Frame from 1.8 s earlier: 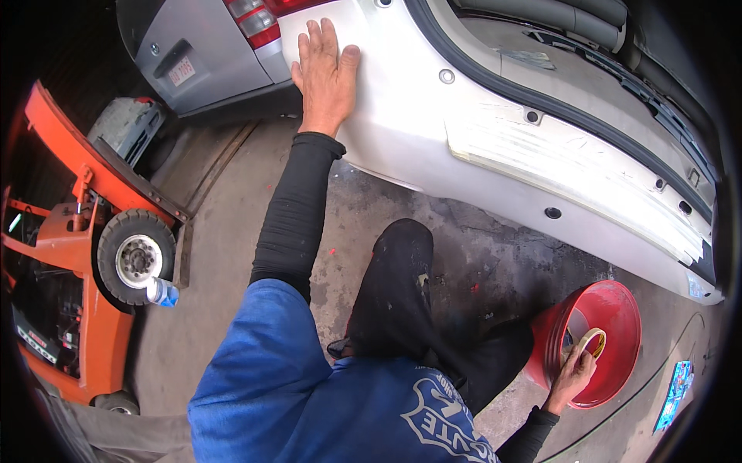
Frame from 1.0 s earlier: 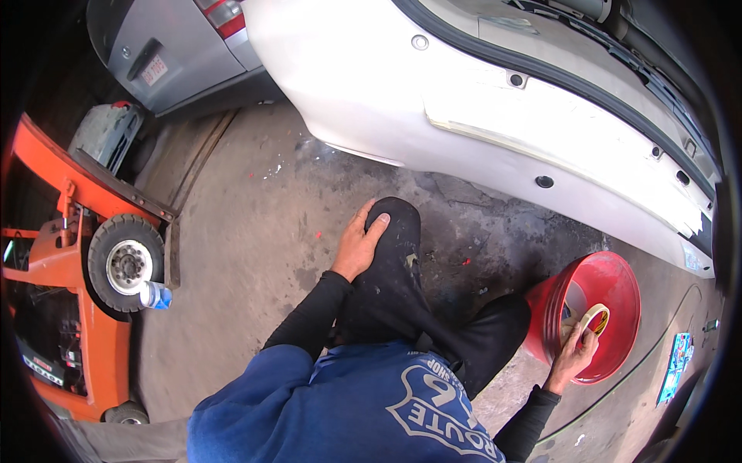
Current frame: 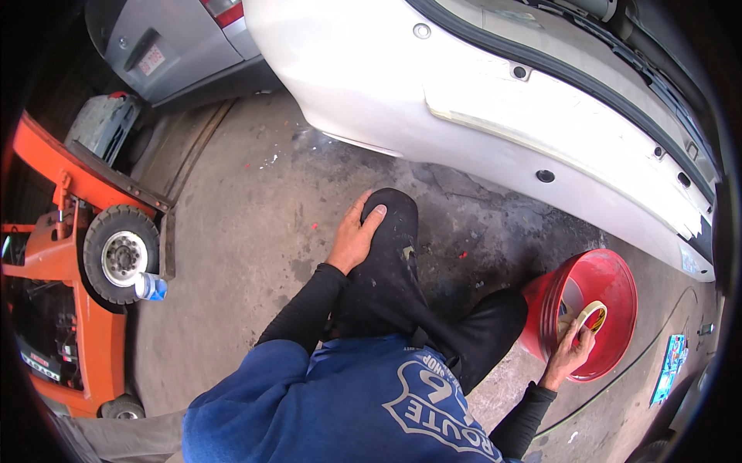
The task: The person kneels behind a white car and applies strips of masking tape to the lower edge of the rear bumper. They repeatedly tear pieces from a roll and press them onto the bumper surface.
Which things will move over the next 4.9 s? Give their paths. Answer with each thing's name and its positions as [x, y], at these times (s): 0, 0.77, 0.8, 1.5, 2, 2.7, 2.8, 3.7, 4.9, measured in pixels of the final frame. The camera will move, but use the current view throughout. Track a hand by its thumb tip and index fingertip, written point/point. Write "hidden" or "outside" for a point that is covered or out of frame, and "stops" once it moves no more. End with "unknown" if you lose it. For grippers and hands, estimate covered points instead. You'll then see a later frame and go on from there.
left hand: [380, 207]/[370, 192] [379, 211]/[368, 196] [379, 210]/[368, 195] [403, 155]/[429, 136] [448, 164]/[478, 152] [461, 275]/[464, 278] [422, 207]/[420, 190] [401, 174]/[395, 157] [391, 227]/[376, 207]

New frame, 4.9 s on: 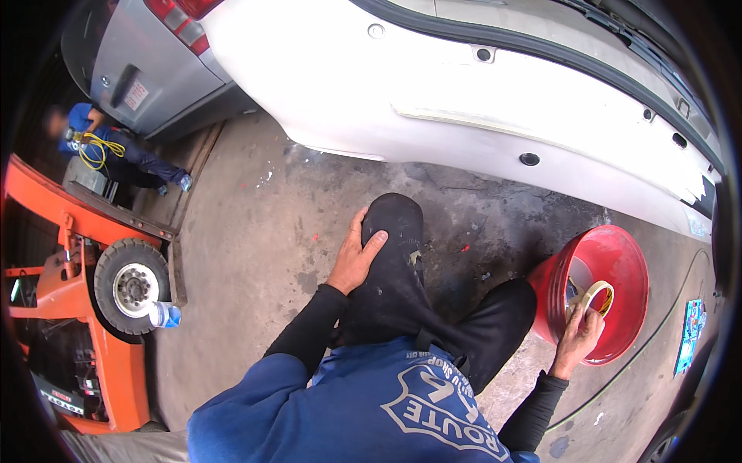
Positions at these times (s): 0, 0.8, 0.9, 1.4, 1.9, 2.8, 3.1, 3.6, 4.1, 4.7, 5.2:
roll of masking tape: [598, 299] [599, 300] [598, 299] [600, 300] [600, 300] [599, 300] [599, 300] [601, 302] [601, 302] [602, 303] [581, 291]
left hand: [383, 231]/[368, 213] [385, 228]/[369, 206] [387, 230]/[370, 204] [402, 239]/[370, 199] [397, 236]/[369, 204] [377, 221]/[369, 238] [377, 221]/[367, 239] [379, 222]/[367, 240] [380, 222]/[368, 240] [374, 220]/[378, 216] [537, 304]/[558, 277]
right hand: [580, 306]/[583, 311] [581, 307]/[584, 311] [581, 306]/[584, 310] [582, 307]/[585, 311] [582, 308]/[586, 311] [579, 308]/[582, 313] [580, 309]/[583, 313] [582, 308]/[584, 314] [582, 308]/[585, 313] [578, 307]/[584, 311] [550, 305]/[561, 301]

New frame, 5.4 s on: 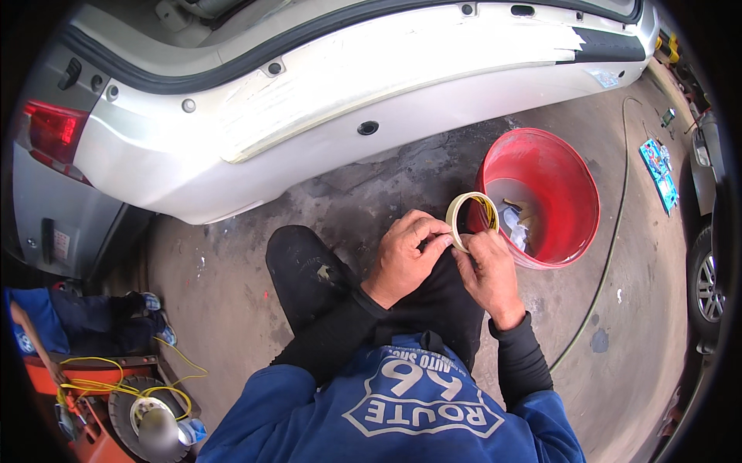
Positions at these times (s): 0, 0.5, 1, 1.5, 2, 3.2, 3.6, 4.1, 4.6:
roll of masking tape: [473, 220] [468, 210] [441, 113] [449, 115] [459, 116] [463, 112] [469, 110] stops
left hand: [447, 237]/[447, 225] [368, 173]/[370, 177] [335, 141]/[339, 144] [345, 142]/[349, 145] [347, 136]/[349, 138] [357, 129]/[343, 143] [359, 127]/[344, 141] [361, 123]/[347, 136] [384, 150]/[356, 142]
right hand: [455, 255]/[460, 243] [453, 218]/[430, 188] [444, 114]/[419, 100] [444, 109]/[418, 98] [449, 105]/[425, 95] [461, 104]/[433, 96] [461, 100]/[437, 91] [460, 93]/[435, 85] [458, 95]/[435, 84]

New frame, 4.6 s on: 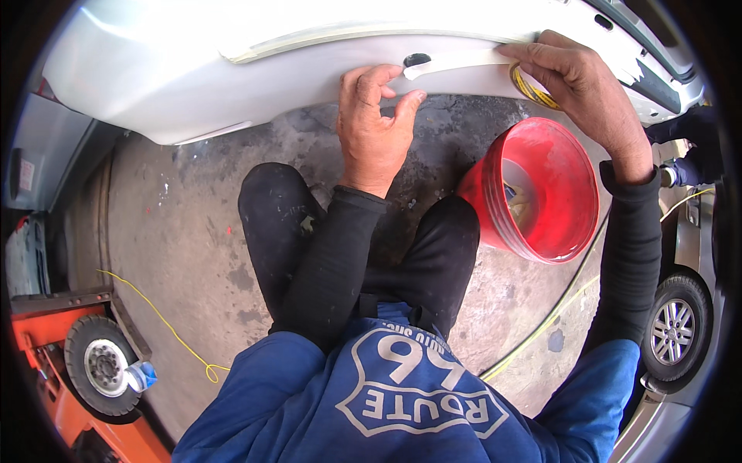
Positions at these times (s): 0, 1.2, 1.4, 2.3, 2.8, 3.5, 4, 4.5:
left hand: [418, 93]/[390, 75] [411, 59]/[398, 72] [412, 58]/[397, 70] [398, 76]/[395, 58] [402, 74]/[396, 66] [413, 76]/[407, 70] stops

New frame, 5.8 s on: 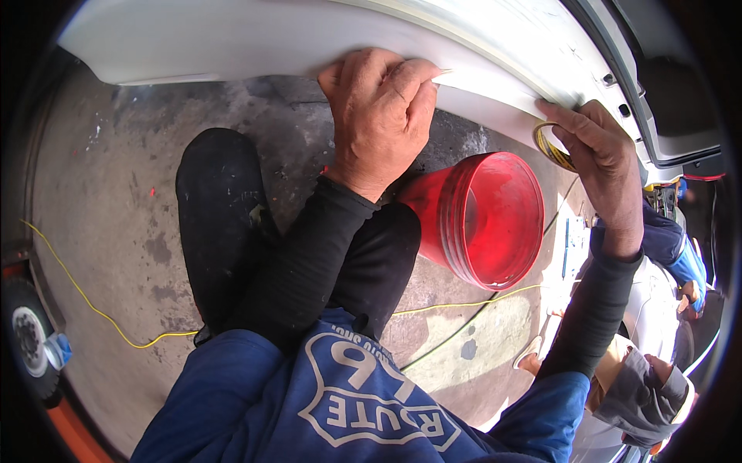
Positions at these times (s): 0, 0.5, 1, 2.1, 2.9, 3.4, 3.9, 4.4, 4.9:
roll of masking tape: [558, 145] [557, 147] [559, 145] [532, 175] [525, 245] [535, 203] [518, 213] [508, 218] [499, 198]
small metal razor blade: hidden hidden hidden hidden hidden [348, 196] [368, 165] stops
left hand: [423, 83]/[437, 72] [421, 82]/[433, 75] [422, 83]/[435, 78] [346, 153]/[395, 95] [348, 125]/[351, 130] [340, 209]/[336, 210] [367, 205]/[363, 187] [448, 168]/[436, 179] [407, 164]/[405, 161]
right hand: [557, 133]/[544, 104] [558, 135]/[546, 105] [558, 133]/[544, 104] [539, 171]/[517, 140] [511, 235]/[501, 213] [541, 219]/[535, 193] [528, 227]/[520, 200] [513, 226]/[499, 195] [494, 232]/[483, 202]

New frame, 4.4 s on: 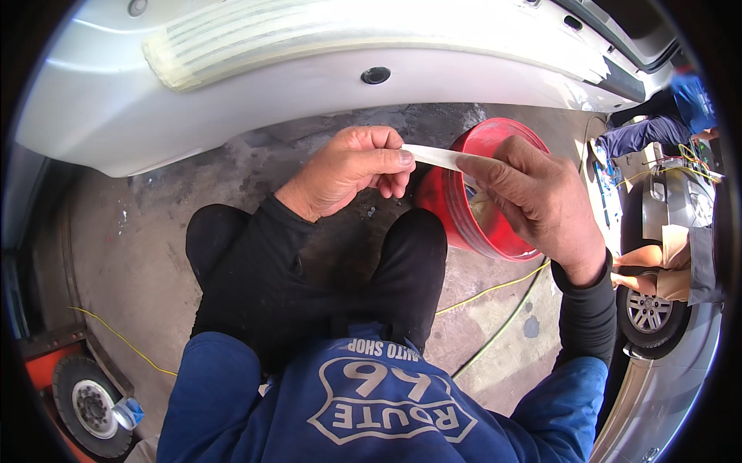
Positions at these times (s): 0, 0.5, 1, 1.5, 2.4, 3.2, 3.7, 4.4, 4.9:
roll of masking tape: [485, 183] [472, 166] [436, 134] [421, 122] hidden hidden hidden hidden hidden
torn strip of masking tape: hidden hidden hidden hidden [398, 121] [386, 125] [382, 93] [388, 122] [397, 73]
left hand: [409, 157]/[406, 171] [384, 165]/[386, 163] [388, 156]/[380, 135] [365, 128]/[366, 119] [367, 138]/[365, 140] [362, 122]/[366, 129] [354, 101]/[352, 110] [348, 116]/[348, 124] [361, 94]/[365, 106]
right hand: [495, 189]/[463, 164] [480, 201]/[457, 176] [461, 145]/[427, 127] [442, 140]/[409, 113] unknown

